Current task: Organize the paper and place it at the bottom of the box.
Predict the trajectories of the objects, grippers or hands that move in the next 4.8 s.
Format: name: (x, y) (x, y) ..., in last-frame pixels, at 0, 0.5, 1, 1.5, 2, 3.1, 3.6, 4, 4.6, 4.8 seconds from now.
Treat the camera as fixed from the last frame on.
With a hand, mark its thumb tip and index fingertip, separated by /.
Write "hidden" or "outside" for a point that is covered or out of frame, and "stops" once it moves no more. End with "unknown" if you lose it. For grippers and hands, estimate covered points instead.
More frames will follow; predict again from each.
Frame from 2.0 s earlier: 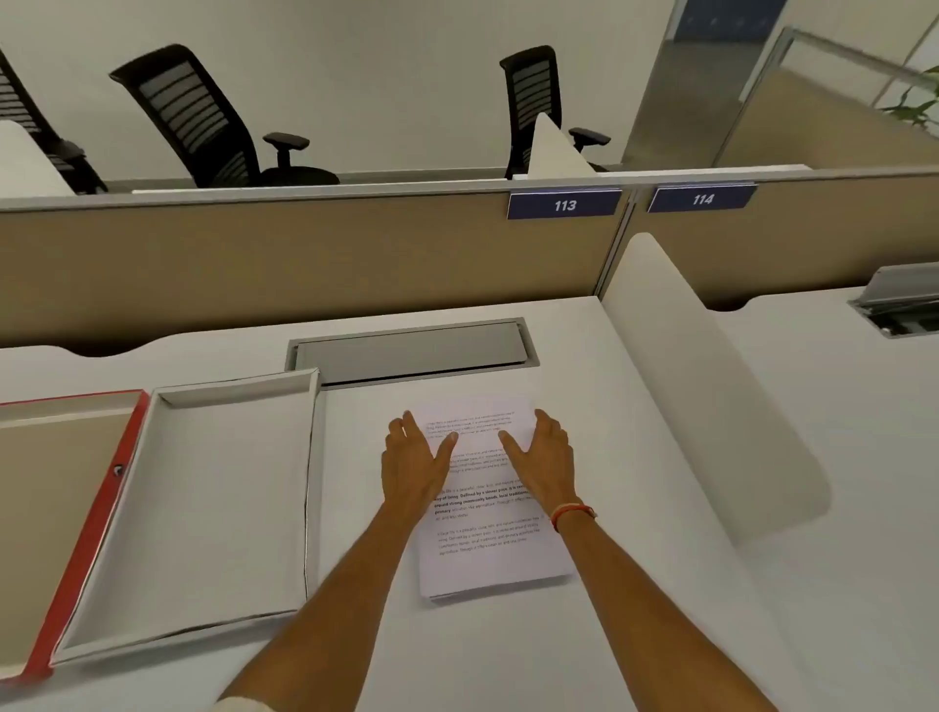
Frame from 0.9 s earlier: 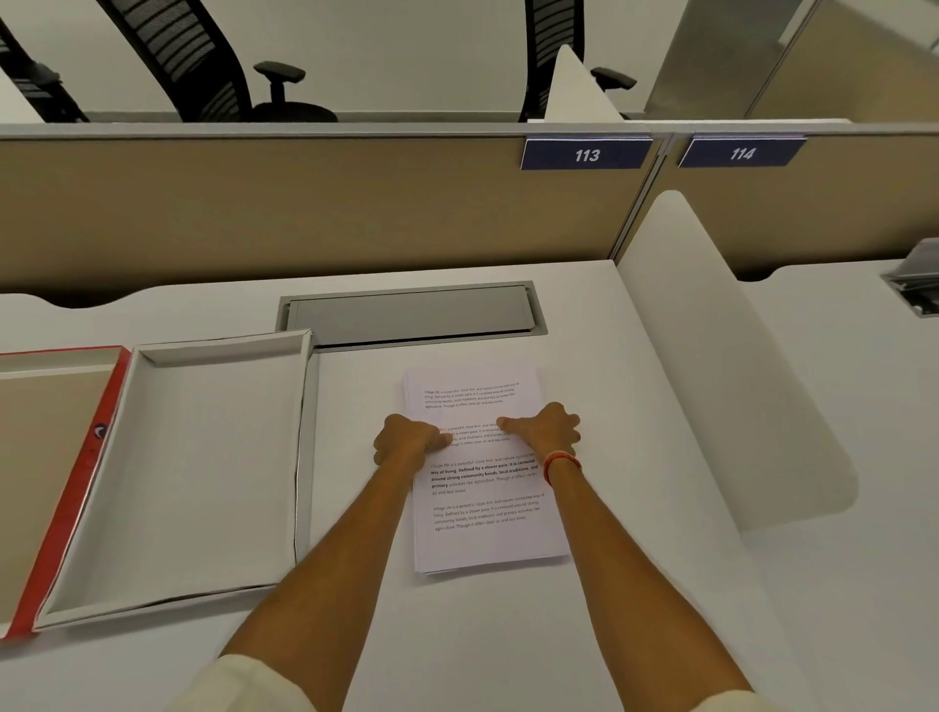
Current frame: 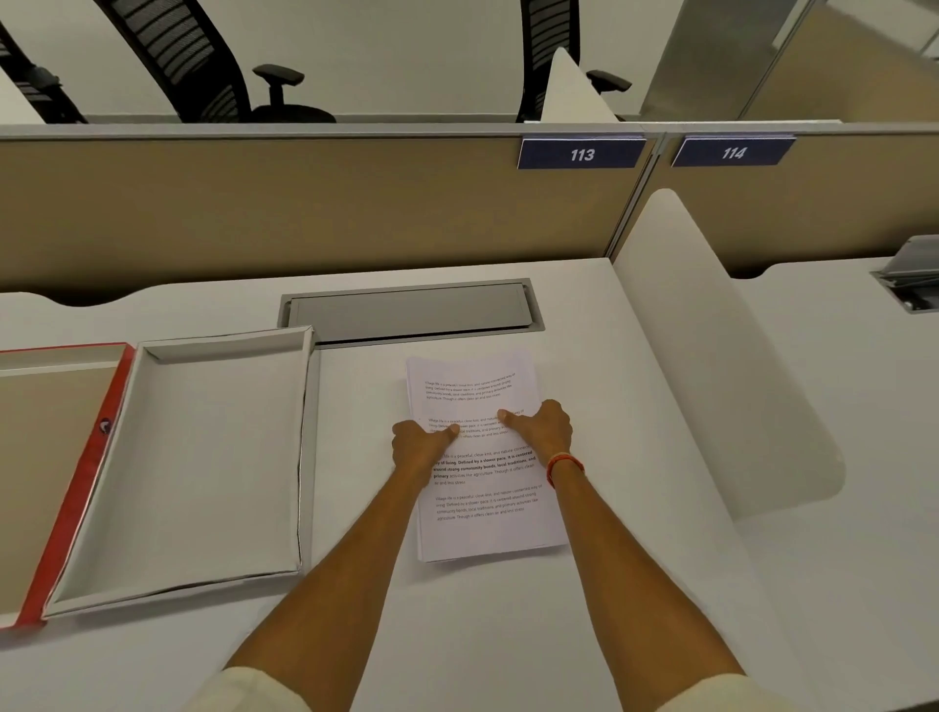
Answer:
stack of printed paper: (481, 451) (486, 402) (497, 384) (499, 389) (498, 374) (459, 357) (267, 403) (173, 436) (177, 449) (188, 448)
left hand: (460, 427)/(427, 432) (453, 377)/(426, 371) (462, 379)/(432, 343) (469, 389)/(441, 352) (466, 366)/(439, 332) (408, 346)/(392, 337) (213, 378)/(223, 384) (130, 411)/(141, 416) (142, 431)/(147, 433) (149, 436)/(152, 435)
right hand: (499, 412)/(526, 417) (512, 362)/(543, 355) (528, 367)/(550, 340) (528, 386)/(543, 347) (526, 363)/(544, 328) (500, 333)/(514, 314) (319, 362)/(346, 358) (228, 397)/(266, 394) (231, 417)/(245, 418) (233, 421)/(267, 415)

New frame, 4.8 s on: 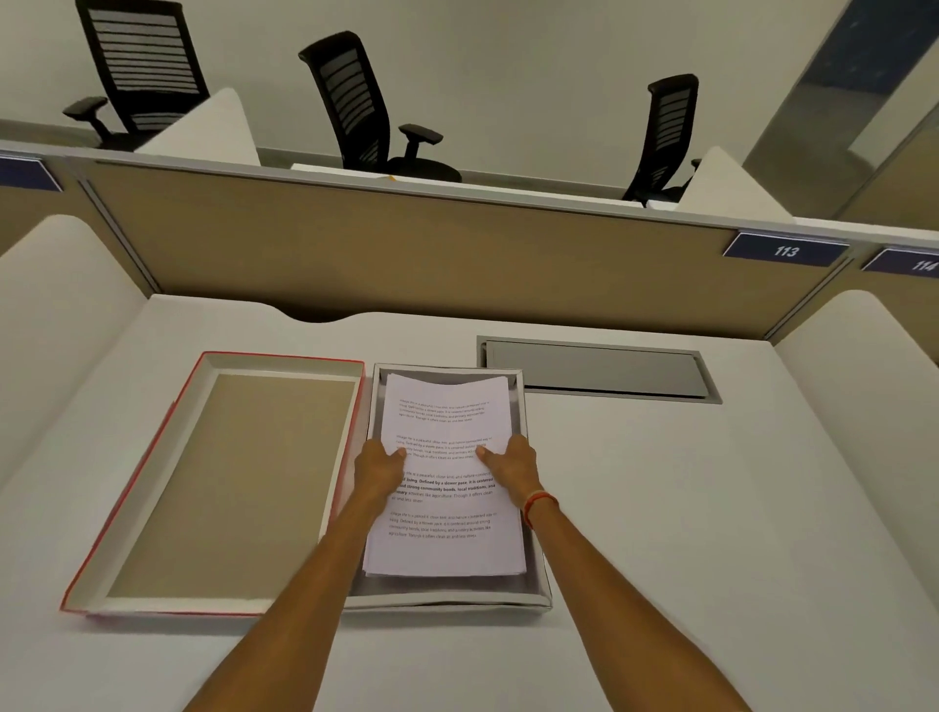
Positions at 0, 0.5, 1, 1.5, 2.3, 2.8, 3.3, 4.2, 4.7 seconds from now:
left hand: (401, 452)/(392, 451) (404, 460)/(407, 465) (412, 463)/(403, 462) (391, 440)/(394, 445) (392, 434)/(393, 447) (398, 436)/(386, 456) (420, 497)/(443, 502) (417, 524)/(443, 520) (415, 526)/(445, 532)
right hand: (477, 450)/(495, 448) (486, 458)/(509, 452) (503, 454)/(502, 454) (522, 442)/(519, 443) (520, 444)/(519, 446) (516, 433)/(517, 433) (461, 363)/(481, 384) (453, 386)/(448, 388) (455, 394)/(450, 401)

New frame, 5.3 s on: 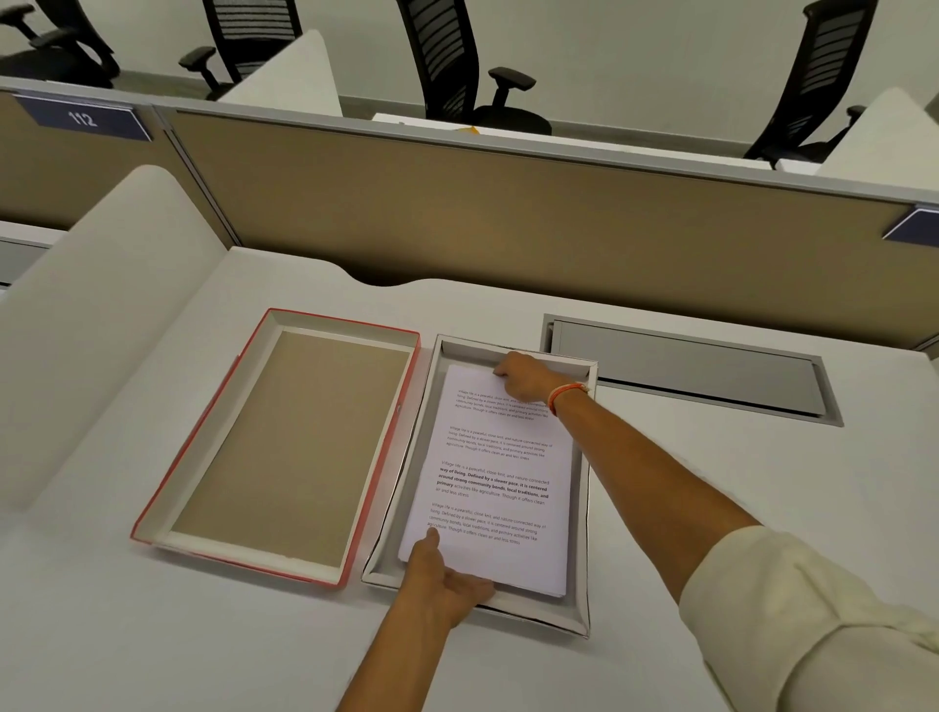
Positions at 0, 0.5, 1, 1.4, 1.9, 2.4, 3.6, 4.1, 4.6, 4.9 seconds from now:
left hand: (447, 525)/(479, 536) (456, 529)/(465, 564) (458, 393)/(460, 395) (444, 402)/(445, 401) (436, 398)/(447, 403) (439, 386)/(451, 395) (442, 349)/(464, 377) (423, 422)/(455, 447) (409, 456)/(445, 488) (422, 462)/(447, 479)
right hand: (516, 377)/(511, 392) (532, 361)/(525, 369) (580, 391)/(553, 414) (589, 415)/(548, 435) (594, 422)/(552, 451) (596, 448)/(570, 484) (602, 381)/(572, 413) (596, 476)/(566, 508) (593, 514)/(548, 544) (570, 527)/(552, 550)

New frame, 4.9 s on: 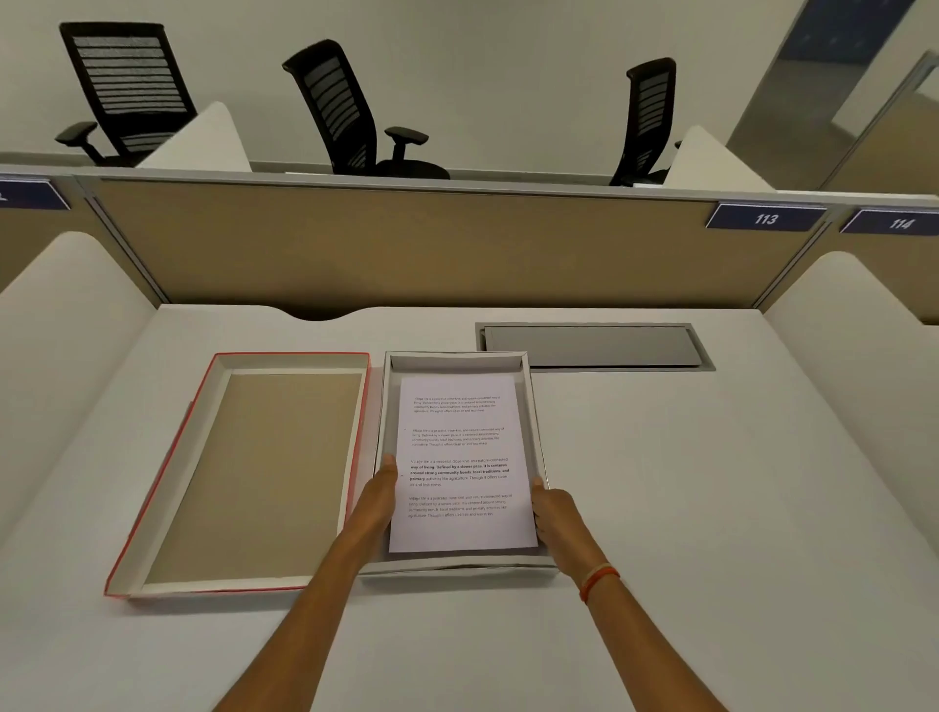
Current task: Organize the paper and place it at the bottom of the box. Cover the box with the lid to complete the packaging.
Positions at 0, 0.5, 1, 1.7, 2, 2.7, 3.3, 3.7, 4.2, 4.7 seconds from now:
red-edged box lid: (257, 471) (257, 471) (257, 471) (257, 471) (257, 471) (257, 471) (253, 468) (244, 446) (284, 425) (347, 434)
left hand: (396, 453)/(418, 470) (418, 555)/(393, 475) (428, 547)/(404, 491) (384, 531)/(368, 479) (269, 524)/(263, 503) (173, 498)/(149, 502) (142, 492)/(137, 506) (131, 427)/(167, 437) (230, 402)/(249, 400) (308, 474)/(316, 494)
right hand: (530, 482)/(520, 508) (520, 527)/(522, 494) (513, 520)/(512, 500) (512, 514)/(514, 508) (432, 521)/(438, 507) (190, 543)/(224, 492) (153, 589)/(175, 547) (163, 561)/(167, 519) (183, 405)/(256, 380) (339, 387)/(383, 368)

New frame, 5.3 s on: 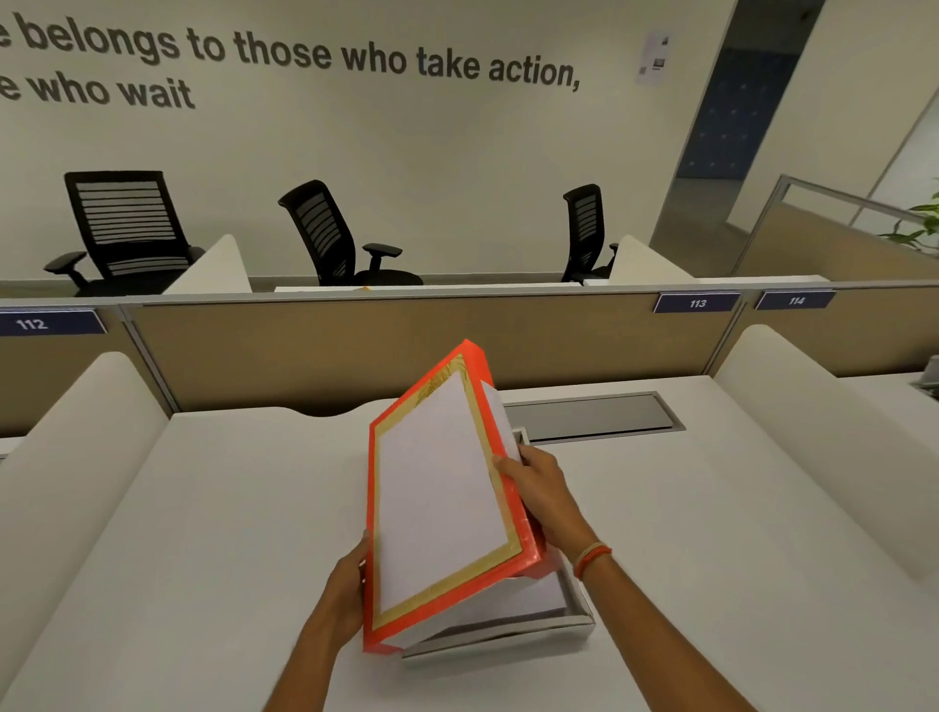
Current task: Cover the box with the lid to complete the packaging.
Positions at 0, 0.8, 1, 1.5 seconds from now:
red-edged box lid: (440, 496) (481, 531) stops
left hand: (371, 532)/(389, 546) (405, 550)/(413, 551) (406, 561)/(407, 559) (408, 562)/(389, 538)
right hand: (502, 454)/(500, 458) (561, 518)/(556, 538) (562, 527)/(557, 536) (547, 554)/(552, 518)

